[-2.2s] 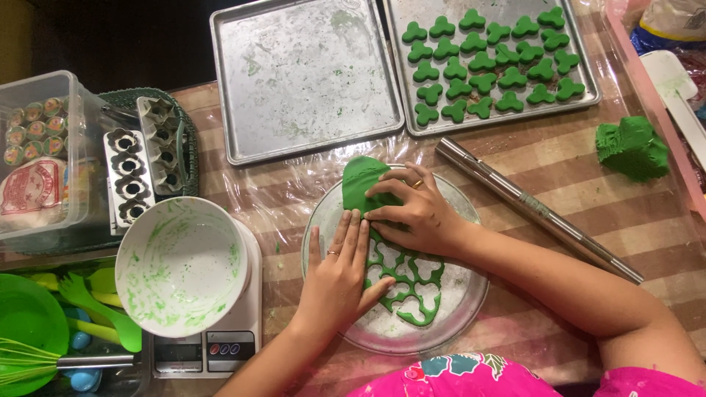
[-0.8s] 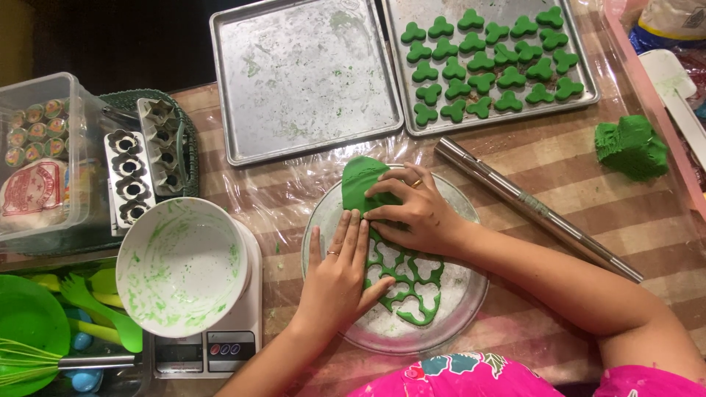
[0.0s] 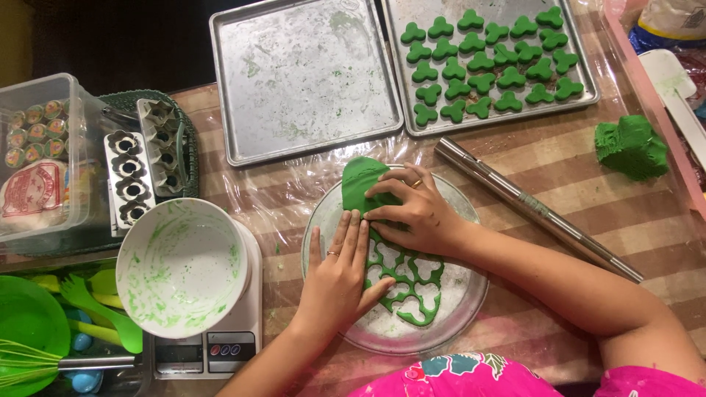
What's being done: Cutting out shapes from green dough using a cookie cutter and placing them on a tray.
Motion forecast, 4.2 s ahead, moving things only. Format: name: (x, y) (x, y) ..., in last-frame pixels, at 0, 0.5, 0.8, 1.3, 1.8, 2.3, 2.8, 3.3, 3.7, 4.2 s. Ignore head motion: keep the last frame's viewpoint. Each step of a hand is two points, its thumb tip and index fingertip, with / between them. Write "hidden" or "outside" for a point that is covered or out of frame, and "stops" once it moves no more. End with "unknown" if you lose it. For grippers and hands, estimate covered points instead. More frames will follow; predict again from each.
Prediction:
left hand: (395, 279)/(366, 222) (396, 279)/(365, 222) (395, 279)/(366, 222) (395, 279)/(366, 222) (396, 279)/(365, 222) (391, 276)/(365, 223) (361, 242)/(351, 215) stops

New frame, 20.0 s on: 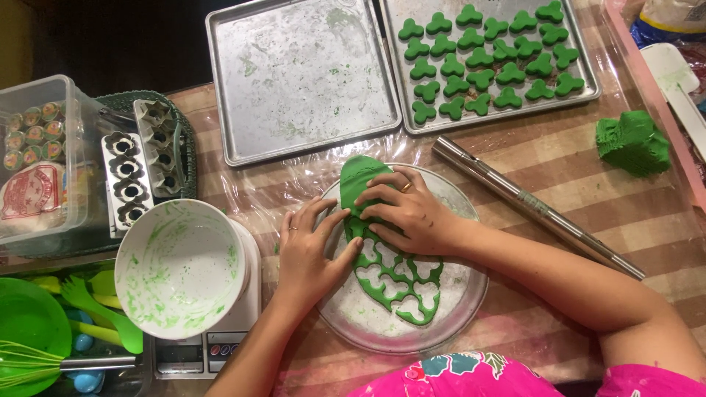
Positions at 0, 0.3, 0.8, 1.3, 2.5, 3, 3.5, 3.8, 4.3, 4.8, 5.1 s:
left hand: (359, 241)/(348, 213) (361, 243)/(350, 215) (360, 243)/(350, 216) (360, 244)/(350, 215) (360, 244)/(350, 216) (360, 244)/(350, 215) (360, 247)/(349, 214) (361, 244)/(350, 214) (362, 245)/(350, 218) (362, 245)/(350, 226) (362, 246)/(359, 233)

